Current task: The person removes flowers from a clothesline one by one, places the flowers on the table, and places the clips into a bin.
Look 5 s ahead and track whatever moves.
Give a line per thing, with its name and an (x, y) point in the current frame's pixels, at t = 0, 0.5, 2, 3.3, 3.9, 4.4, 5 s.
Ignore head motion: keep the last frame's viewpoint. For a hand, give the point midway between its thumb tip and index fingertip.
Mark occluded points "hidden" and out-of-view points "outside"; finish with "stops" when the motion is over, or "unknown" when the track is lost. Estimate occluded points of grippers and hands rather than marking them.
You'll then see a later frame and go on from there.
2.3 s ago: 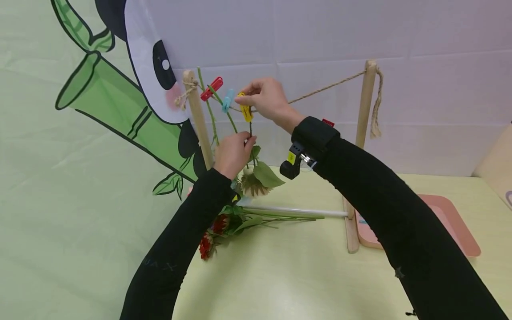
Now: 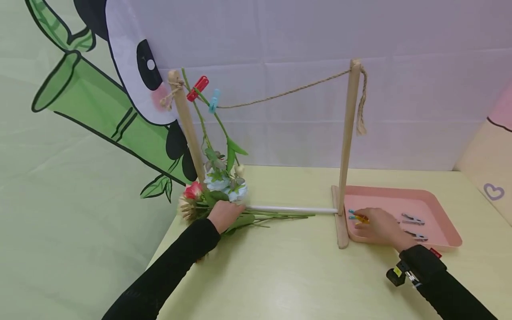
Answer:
yellow clothespin: (362, 218) (361, 222) (359, 230) stops
light blue clothespin: (214, 100) (214, 100) (214, 100) (215, 100) (215, 106) (217, 96) (261, 91)
left hand: (230, 211) (232, 215) (241, 204) (220, 128) (222, 137) (223, 137) (219, 133)
right hand: (346, 221) (346, 224) (316, 208) (204, 94) (202, 99) (217, 86) (260, 92)

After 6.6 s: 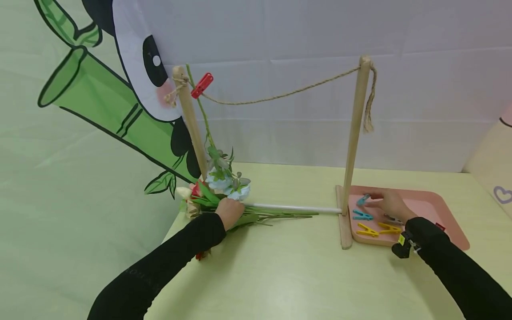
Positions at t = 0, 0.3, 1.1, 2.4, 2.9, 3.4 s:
right hand: (355, 198) (356, 200) (354, 197) (224, 75) (200, 77) (202, 79)

